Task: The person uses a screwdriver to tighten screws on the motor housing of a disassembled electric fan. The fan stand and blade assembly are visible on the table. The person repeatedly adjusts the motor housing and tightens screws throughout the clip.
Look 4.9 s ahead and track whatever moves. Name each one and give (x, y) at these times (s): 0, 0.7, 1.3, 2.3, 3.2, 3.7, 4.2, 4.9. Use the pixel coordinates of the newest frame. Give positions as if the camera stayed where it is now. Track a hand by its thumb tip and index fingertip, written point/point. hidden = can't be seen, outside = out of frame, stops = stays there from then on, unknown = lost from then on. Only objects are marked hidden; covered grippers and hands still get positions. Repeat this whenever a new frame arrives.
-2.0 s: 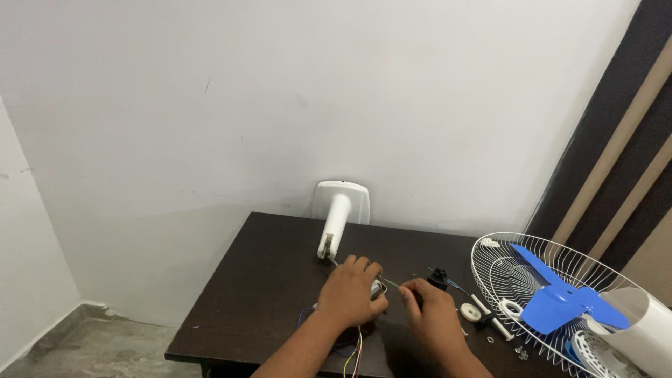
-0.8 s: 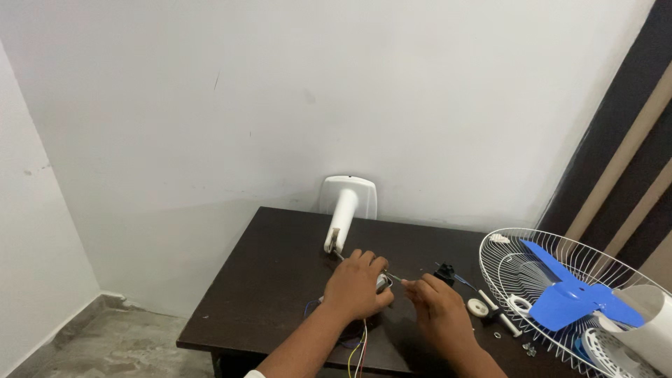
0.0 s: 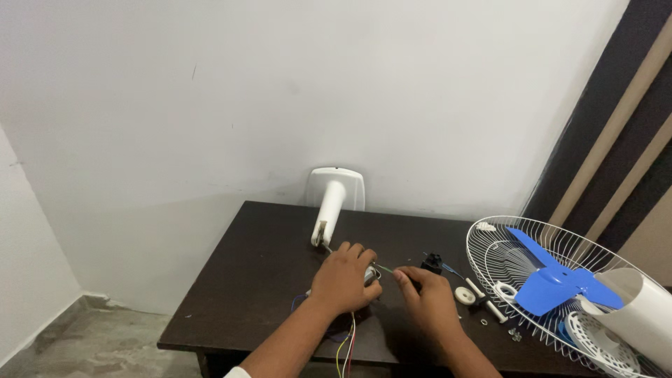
left hand: (375, 286)/(371, 261) (376, 287)/(372, 263) (374, 284)/(371, 261) (376, 287)/(371, 262) (377, 289)/(372, 261) (378, 291)/(373, 263) (379, 292)/(366, 245) (376, 285)/(358, 254)
right hand: (397, 273)/(398, 271) (401, 277)/(390, 292) (390, 286)/(395, 274) (392, 274)/(384, 282) (395, 278)/(384, 286) (387, 277)/(384, 292) (381, 267)/(382, 273) (410, 269)/(381, 271)

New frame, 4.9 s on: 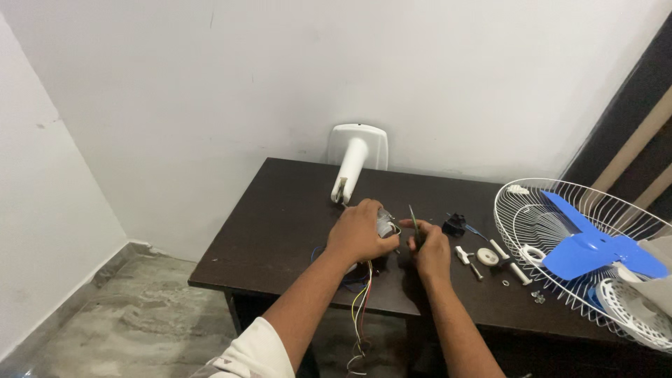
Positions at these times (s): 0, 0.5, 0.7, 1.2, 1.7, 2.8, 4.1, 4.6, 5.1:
right hand: (432, 224)/(402, 226) (410, 226)/(413, 220) (421, 230)/(422, 221) (422, 226)/(419, 231) (426, 222)/(417, 238) (424, 225)/(417, 241) (433, 221)/(421, 245) (431, 221)/(421, 240) (428, 223)/(418, 239)

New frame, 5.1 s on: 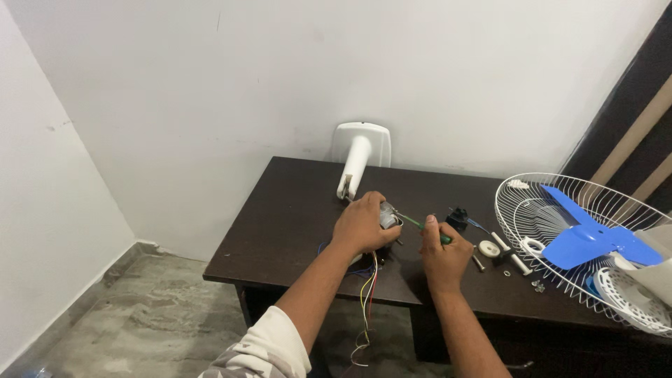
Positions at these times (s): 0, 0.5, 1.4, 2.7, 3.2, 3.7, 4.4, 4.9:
green-handled screwdriver: (423, 228) (424, 228) (424, 227) (433, 231) (389, 252) (407, 262) (413, 267) (415, 264)
fan motor with wires: (380, 223) (380, 224) (380, 223) (362, 227) (353, 223) (370, 233) (369, 247) (371, 252)
left hand: (395, 230)/(379, 201) (396, 230)/(379, 200) (395, 229)/(379, 200) (378, 237)/(368, 203) (368, 235)/(361, 204) (385, 240)/(382, 208) (392, 220)/(388, 224) (387, 225)/(384, 241)
right hand: (431, 217)/(421, 234) (432, 218)/(420, 237) (431, 218)/(420, 234) (434, 230)/(430, 227) (383, 253)/(385, 242) (410, 261)/(413, 252) (413, 268)/(406, 261) (425, 262)/(410, 260)

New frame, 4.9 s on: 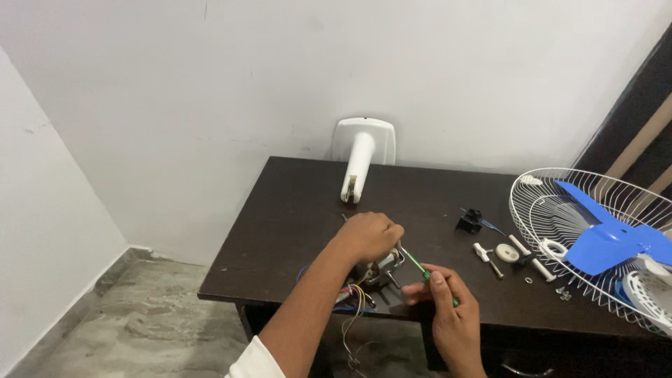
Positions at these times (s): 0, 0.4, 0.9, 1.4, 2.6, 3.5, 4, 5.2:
green-handled screwdriver: (426, 275) (427, 278) (427, 275) (426, 275) (425, 270) (427, 255) (429, 240) (422, 241)
fan motor with wires: (377, 261) (375, 262) (374, 259) (374, 259) (374, 262) (370, 253) stops
left hand: (394, 232)/(390, 248) (389, 237)/(390, 243) (389, 237)/(388, 242) (388, 238)/(388, 242) (390, 234)/(383, 242) (384, 229)/(382, 232) (383, 220)/(380, 226) (387, 213)/(377, 228)
right hand: (438, 273)/(420, 270) (438, 273)/(419, 274) (439, 270)/(418, 279) (441, 268)/(417, 280) (433, 259)/(411, 277) (431, 246)/(430, 252) (420, 246)/(422, 238) (422, 235)/(419, 247)

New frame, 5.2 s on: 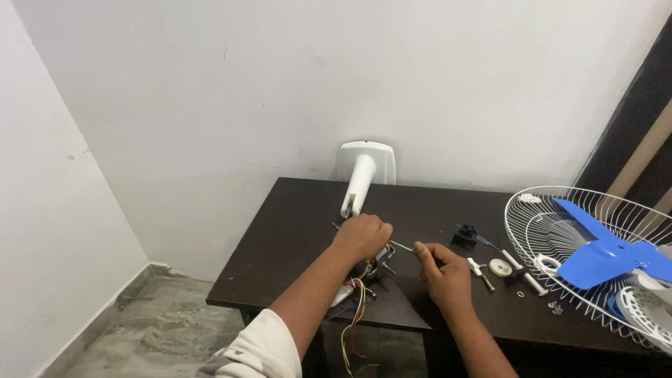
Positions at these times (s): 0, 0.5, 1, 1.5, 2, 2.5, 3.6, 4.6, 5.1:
right hand: (416, 246)/(414, 258) (426, 246)/(414, 243) (414, 255)/(417, 250) (418, 250)/(416, 261) (420, 252)/(412, 254) (411, 260)/(413, 256) (413, 266)/(413, 264) (417, 259)/(416, 253) (422, 259)/(419, 252)

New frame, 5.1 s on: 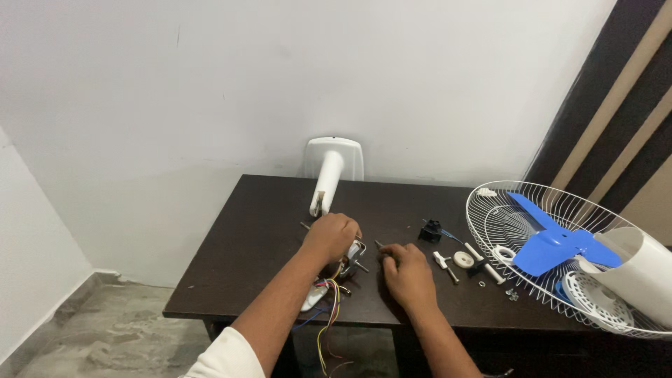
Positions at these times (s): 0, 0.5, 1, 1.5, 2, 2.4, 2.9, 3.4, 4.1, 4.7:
green-handled screwdriver: (385, 252) (379, 251) (377, 247) (375, 247) (374, 244) (375, 246) (377, 246) stops
left hand: (351, 229)/(354, 240) (353, 236)/(349, 237) (356, 234)/(350, 237) (352, 229)/(349, 237) (349, 222)/(357, 224) (349, 224)/(355, 231) stops
right hand: (388, 257)/(385, 250) (363, 240)/(368, 243) (363, 242)/(366, 237) (362, 244)/(363, 238) (362, 240)/(364, 232) (360, 241)/(363, 239) (362, 243)/(366, 238) (363, 240)/(369, 242) (365, 237)/(367, 239) (363, 241)/(367, 237)

